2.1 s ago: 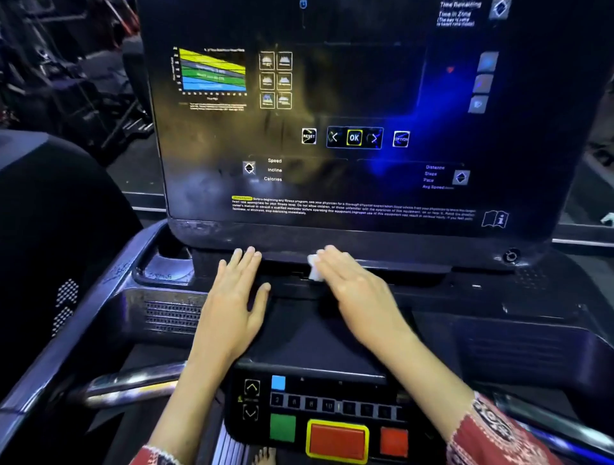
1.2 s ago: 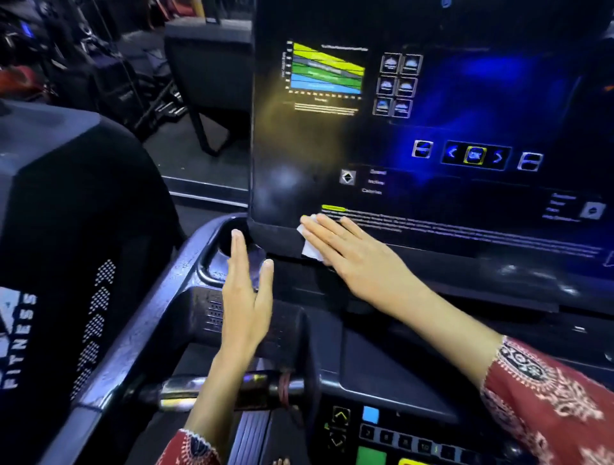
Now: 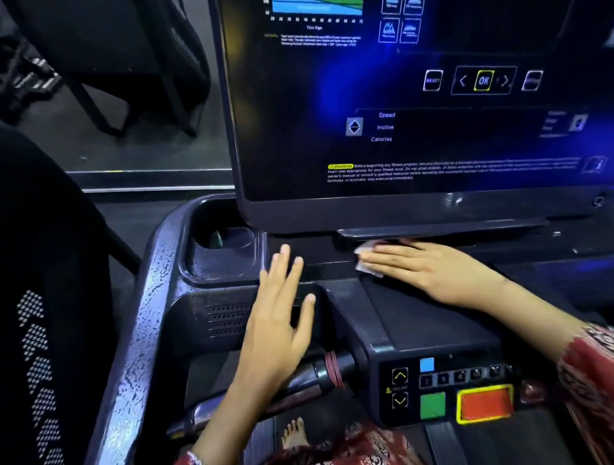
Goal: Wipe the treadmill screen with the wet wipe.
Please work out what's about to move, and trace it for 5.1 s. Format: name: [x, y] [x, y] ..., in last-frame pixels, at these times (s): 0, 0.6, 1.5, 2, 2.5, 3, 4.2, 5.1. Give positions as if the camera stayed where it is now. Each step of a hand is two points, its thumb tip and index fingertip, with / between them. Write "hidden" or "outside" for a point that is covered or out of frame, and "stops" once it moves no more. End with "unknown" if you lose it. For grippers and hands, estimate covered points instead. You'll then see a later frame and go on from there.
white wet wipe: [368, 259] [388, 255] [563, 232] [543, 295] [510, 283] [436, 281] [427, 311] [235, 293]
left hand: [311, 295]/[300, 256] [409, 290]/[380, 251] [550, 292]/[487, 258] [559, 288]/[492, 257] [515, 300]/[458, 262] [433, 304]/[376, 268] [436, 323]/[383, 271] [227, 343]/[187, 293]
right hand: [403, 266]/[363, 253] [430, 259]/[392, 256] [592, 250]/[559, 223] [556, 294]/[538, 306] [520, 290]/[495, 292] [431, 296]/[421, 286] [447, 322]/[414, 302] [253, 298]/[228, 278]

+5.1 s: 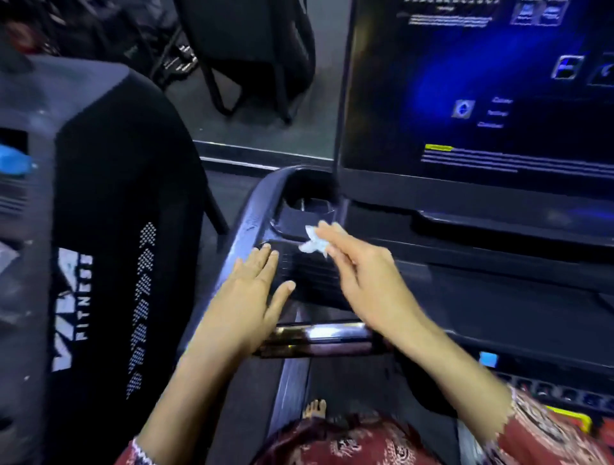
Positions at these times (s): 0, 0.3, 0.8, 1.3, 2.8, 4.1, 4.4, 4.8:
white wet wipe: [316, 241] [246, 242] [242, 221] [264, 183] [297, 283] [244, 242] [223, 252] [222, 254]
left hand: [302, 277]/[275, 234] [240, 275]/[219, 240] [245, 263]/[223, 229] [237, 252]/[227, 221] [254, 278]/[255, 244] [239, 279]/[224, 248] [220, 304]/[209, 294] [210, 347]/[198, 332]
right hand: [330, 248]/[312, 227] [260, 260]/[245, 235] [252, 245]/[237, 218] [269, 211]/[261, 181] [319, 288]/[319, 294] [251, 251]/[237, 239] [226, 267]/[219, 260] [226, 274]/[215, 257]

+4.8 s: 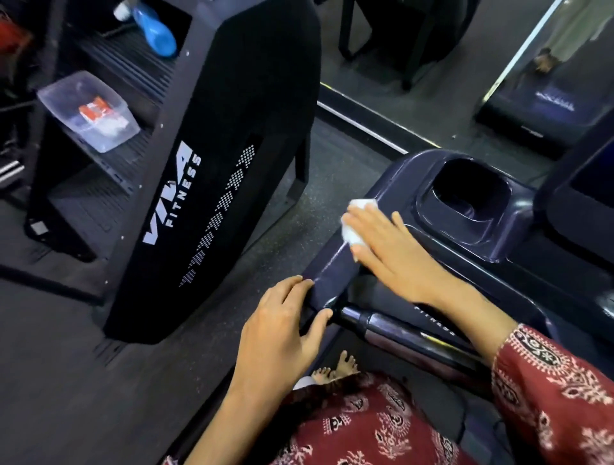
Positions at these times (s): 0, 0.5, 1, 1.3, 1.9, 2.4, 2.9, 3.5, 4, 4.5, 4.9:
white wet wipe: [357, 220] [311, 278] [212, 393] outside outside outside outside outside outside outside outside
left hand: [329, 311]/[313, 287] [243, 433]/[224, 392] outside outside outside outside outside outside outside outside outside
right hand: [356, 243]/[345, 218] [287, 316]/[288, 289] [199, 432]/[209, 393] outside/[155, 446] outside outside/[310, 459] outside outside outside outside outside

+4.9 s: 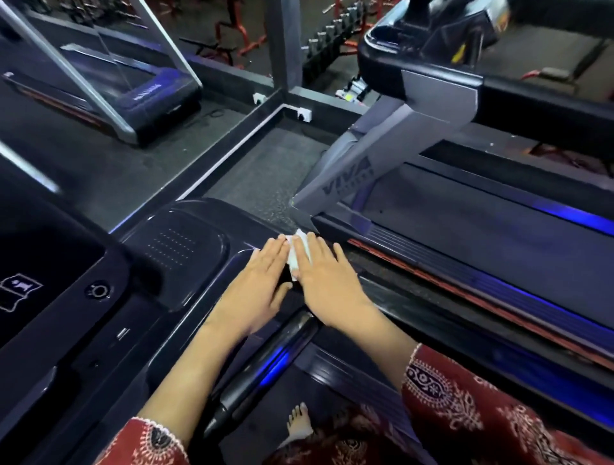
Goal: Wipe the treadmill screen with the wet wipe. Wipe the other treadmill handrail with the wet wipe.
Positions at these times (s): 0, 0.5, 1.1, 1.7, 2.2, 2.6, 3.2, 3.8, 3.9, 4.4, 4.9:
white wet wipe: [297, 251] [301, 255] [196, 303] [215, 332] [229, 299] [196, 311] [240, 258] [297, 278] [346, 285] outside hidden
left hand: [292, 278]/[288, 234] [251, 284]/[239, 242] [201, 331]/[181, 288] [167, 370]/[154, 343] [166, 370]/[152, 343] [168, 368]/[155, 342] [174, 364]/[151, 332] [259, 315]/[247, 290] [305, 317]/[293, 297] outside outside
right hand: [315, 278]/[314, 238] [313, 277]/[308, 253] [223, 310]/[182, 292] [239, 312]/[206, 328] [254, 279]/[217, 282] [225, 302]/[196, 288] [261, 268]/[246, 244] [317, 273]/[298, 264] [363, 281]/[342, 271] outside unknown

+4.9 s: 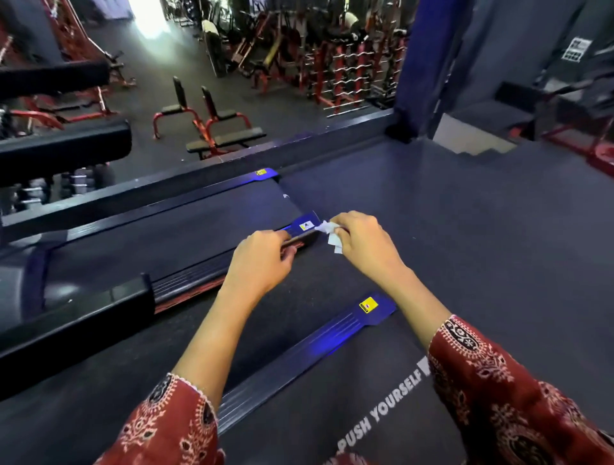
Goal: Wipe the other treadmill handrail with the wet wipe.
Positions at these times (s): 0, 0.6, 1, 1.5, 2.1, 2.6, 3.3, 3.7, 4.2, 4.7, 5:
white wet wipe: [331, 235] [282, 172] [230, 141] [148, 168] [109, 206] [15, 291] [92, 288] [95, 313] outside outside outside
left hand: [291, 244]/[286, 237] [266, 177]/[260, 174] [219, 140]/[213, 138] [143, 178]/[134, 180] [112, 218]/[102, 224] [58, 287]/[53, 306] [136, 264]/[137, 278] [131, 275]/[132, 290] [85, 294]/[83, 310] outside outside
right hand: [342, 229]/[333, 227] [290, 166]/[285, 168] [236, 134]/[230, 135] [150, 161]/[143, 165] [107, 202]/[100, 206] [13, 285]/[4, 292] [79, 287]/[75, 293] [75, 304]/[60, 332] outside outside outside

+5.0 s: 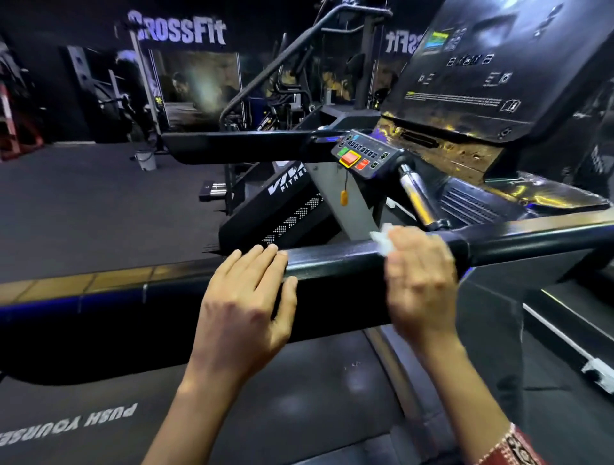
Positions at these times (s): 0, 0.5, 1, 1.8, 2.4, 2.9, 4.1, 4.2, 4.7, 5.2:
white wet wipe: [385, 241] [461, 232] [493, 225] [597, 218] [582, 239] [609, 261] [545, 239] [553, 228] [553, 248] [482, 267]
left hand: [284, 274]/[275, 251] [374, 265]/[358, 241] [422, 266]/[403, 237] [538, 245]/[518, 225] [566, 252]/[567, 226] [529, 285]/[547, 253] [489, 277]/[495, 245] [487, 276]/[493, 244] [464, 291]/[473, 259] [413, 302]/[419, 270]
right hand: [401, 244]/[395, 227] [479, 240]/[467, 223] [507, 230]/[493, 216] outside/[600, 206] [579, 270]/[596, 238] [585, 271]/outside [550, 253]/[557, 222] [567, 230]/[557, 210] [531, 267]/[550, 234] [458, 293]/[493, 260]

